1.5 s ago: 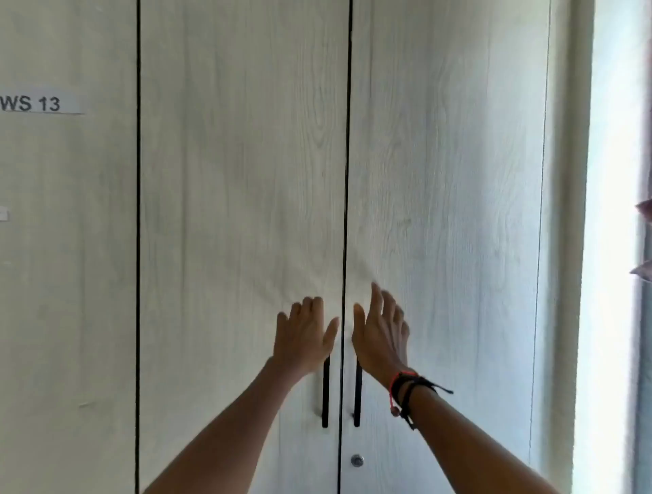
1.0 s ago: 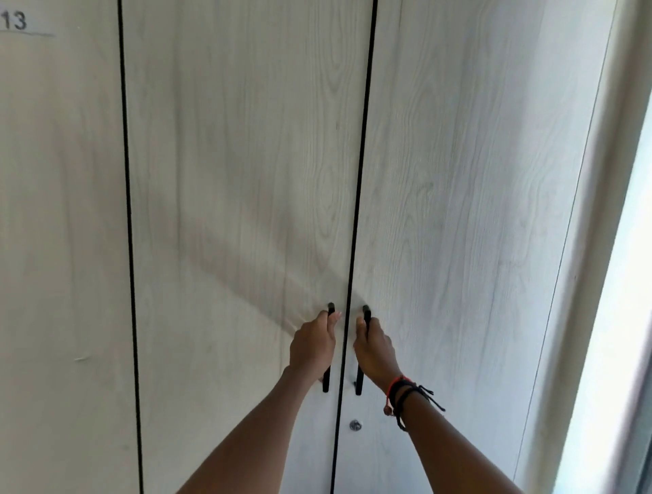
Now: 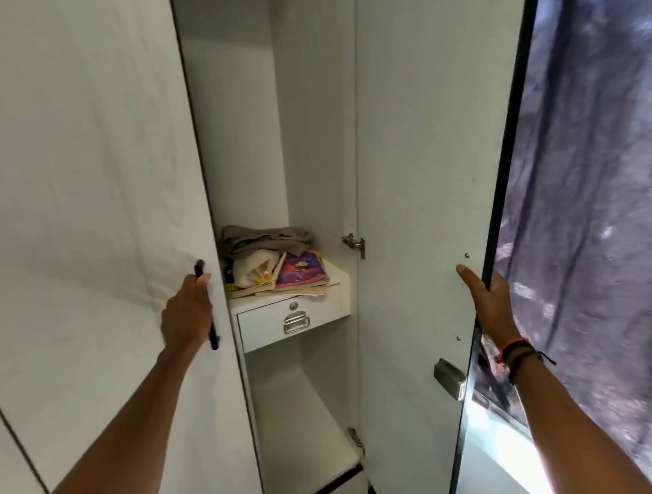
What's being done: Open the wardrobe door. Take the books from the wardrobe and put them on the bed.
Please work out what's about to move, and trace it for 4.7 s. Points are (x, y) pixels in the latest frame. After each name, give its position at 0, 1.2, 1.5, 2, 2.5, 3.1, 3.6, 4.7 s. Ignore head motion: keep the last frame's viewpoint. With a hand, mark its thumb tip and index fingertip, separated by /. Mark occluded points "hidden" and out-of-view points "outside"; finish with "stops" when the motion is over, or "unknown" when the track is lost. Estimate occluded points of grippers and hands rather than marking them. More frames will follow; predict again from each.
right wardrobe door: (428, 244) (377, 429) stops
left wardrobe door: (107, 244) (56, 354) outside outside outside stops
left hand: (202, 275)/(201, 290) outside outside outside (69, 466)/outside (182, 317)/(139, 305) (171, 286)/(150, 275) (250, 274)/(223, 262)
right hand: (458, 265)/(457, 265) outside outside outside (145, 416)/(174, 360) (203, 316)/(214, 287) (188, 305)/(192, 300) (314, 275)/(321, 279)

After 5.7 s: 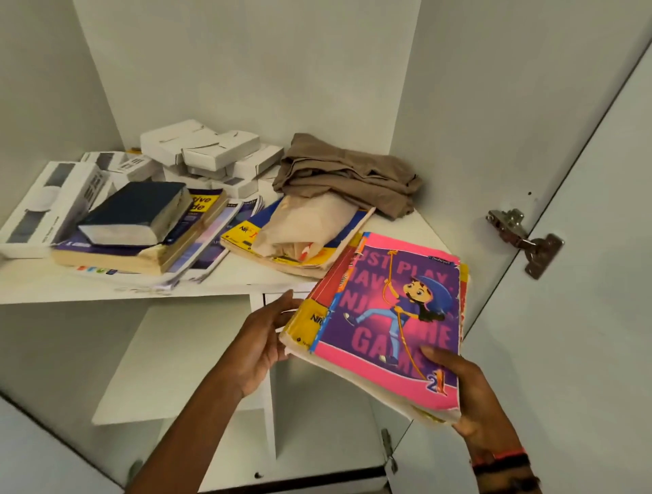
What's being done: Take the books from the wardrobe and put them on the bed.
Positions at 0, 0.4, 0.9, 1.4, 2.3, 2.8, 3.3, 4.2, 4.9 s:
stack of books with pink cartoon cover: (385, 318) (378, 392) outside outside hidden hidden hidden hidden hidden
left hand: (291, 296)/(310, 306) (339, 390)/(335, 371) outside outside unknown
right hand: (430, 372)/(402, 338) (402, 418)/(394, 390) outside unknown

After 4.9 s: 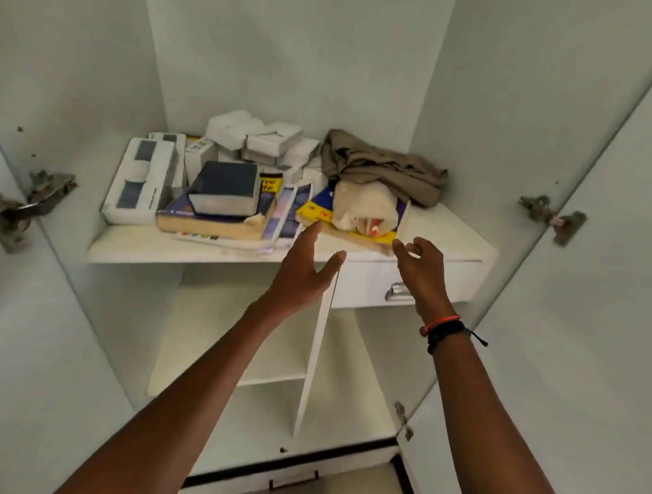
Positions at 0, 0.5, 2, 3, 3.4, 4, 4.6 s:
blue and yellow Core Java book: (346, 219) (352, 205) (423, 249) outside outside hidden hidden
left hand: (344, 253)/(321, 222) (350, 207)/(338, 208) (304, 184)/(294, 182) (362, 467)/(383, 493) outside unknown
right hand: (393, 237)/(400, 239) (381, 224)/(389, 235) (458, 270)/(453, 255) outside outside unknown

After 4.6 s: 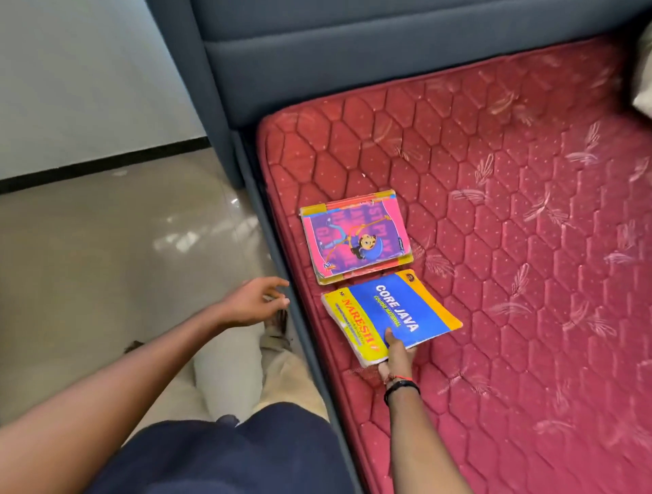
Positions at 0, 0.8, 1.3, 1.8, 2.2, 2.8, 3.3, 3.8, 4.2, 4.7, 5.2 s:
blue and yellow Core Java book: (389, 316) (375, 313) (372, 304) stops
left hand: (287, 301)/(288, 284) (275, 312)/(276, 297) (151, 337)/(151, 322) outside unknown
right hand: (381, 332)/(397, 324) (357, 338)/(383, 335) (207, 308)/(228, 274) outside unknown

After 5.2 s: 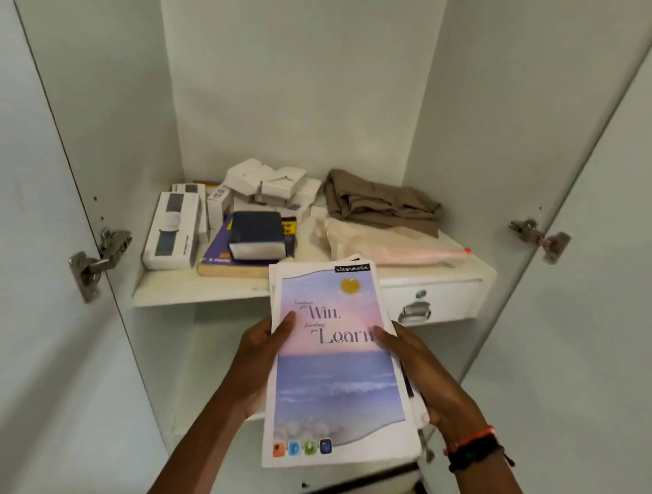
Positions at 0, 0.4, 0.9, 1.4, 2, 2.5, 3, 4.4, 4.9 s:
thin notebooks with pastel Win Learn cover: (336, 362) (339, 467) outside hidden hidden hidden hidden hidden hidden
purple textbook with small dark book on top: (255, 241) (255, 241) (255, 241) (255, 241) (255, 241) (255, 241) (255, 241) (255, 241) (262, 254)
left hand: (295, 318)/(305, 319) (299, 426)/(309, 422) outside unknown
right hand: (373, 333)/(363, 322) (379, 443)/(377, 436) outside unknown

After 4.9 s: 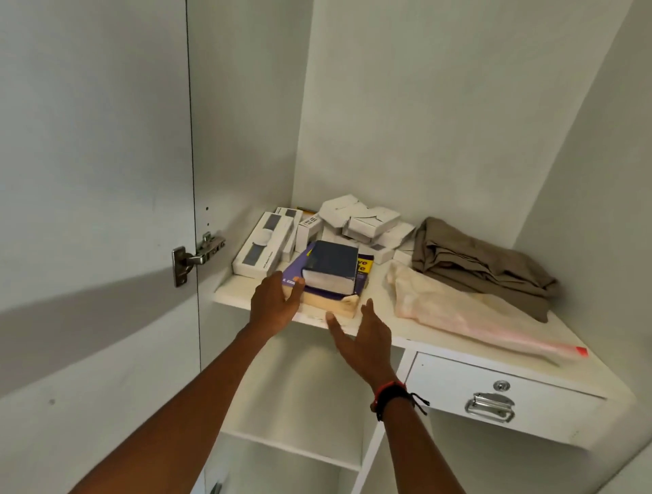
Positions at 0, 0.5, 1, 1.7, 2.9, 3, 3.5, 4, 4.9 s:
purple textbook with small dark book on top: (330, 273) (330, 303) (325, 399) outside hidden hidden hidden hidden hidden
left hand: (302, 280)/(281, 274) (280, 291)/(277, 304) (300, 416)/(298, 393) outside unknown
right hand: (330, 312)/(368, 299) (380, 297)/(369, 325) (342, 409)/(340, 387) outside unknown

